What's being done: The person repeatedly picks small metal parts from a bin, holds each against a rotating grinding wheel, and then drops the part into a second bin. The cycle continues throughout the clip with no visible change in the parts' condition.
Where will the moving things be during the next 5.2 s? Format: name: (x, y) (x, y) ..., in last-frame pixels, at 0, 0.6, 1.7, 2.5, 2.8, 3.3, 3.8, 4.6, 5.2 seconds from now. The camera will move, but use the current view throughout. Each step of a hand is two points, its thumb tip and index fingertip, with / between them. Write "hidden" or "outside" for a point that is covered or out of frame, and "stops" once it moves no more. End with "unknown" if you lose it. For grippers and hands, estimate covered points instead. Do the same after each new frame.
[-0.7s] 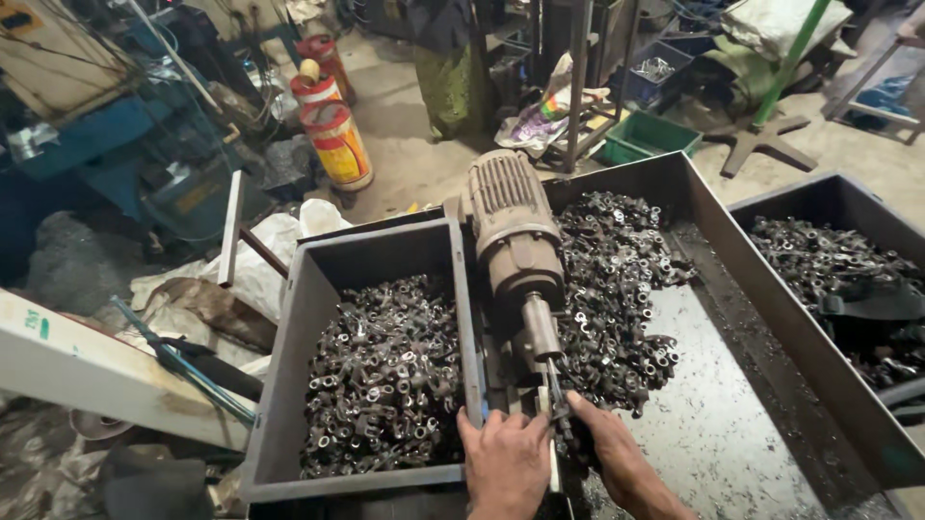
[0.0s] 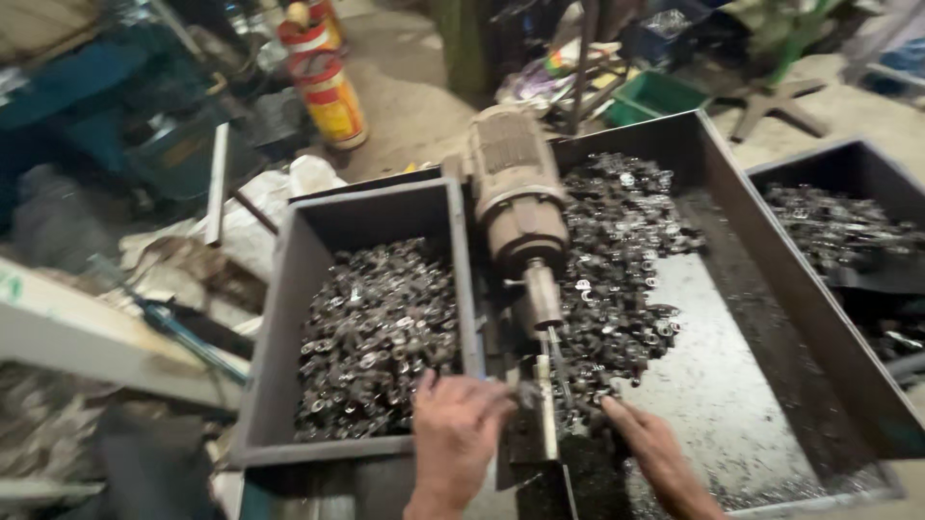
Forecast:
small dark metal rocker arm: hidden hidden hidden hidden (596, 385) (571, 405) (567, 393) (558, 374) (561, 416)
bunch of small metal parts: (619, 351) (618, 345) (634, 397) (624, 394) (630, 389) stops
left hand: (497, 404)/(497, 387) (437, 348)/(410, 296) (468, 344)/(451, 322) (544, 408)/(533, 392) (548, 410)/(531, 391) (563, 429)/(549, 406) (550, 406)/(537, 400) (546, 400)/(537, 374) (525, 420)/(521, 416)
right hand: (612, 404)/(599, 432) (587, 379)/(597, 330) (605, 382)/(606, 341) (602, 385)/(586, 369) (611, 388)/(597, 375) (594, 416)/(587, 384) (590, 401)/(586, 370) (574, 381)/(576, 348) (604, 435)/(603, 396)

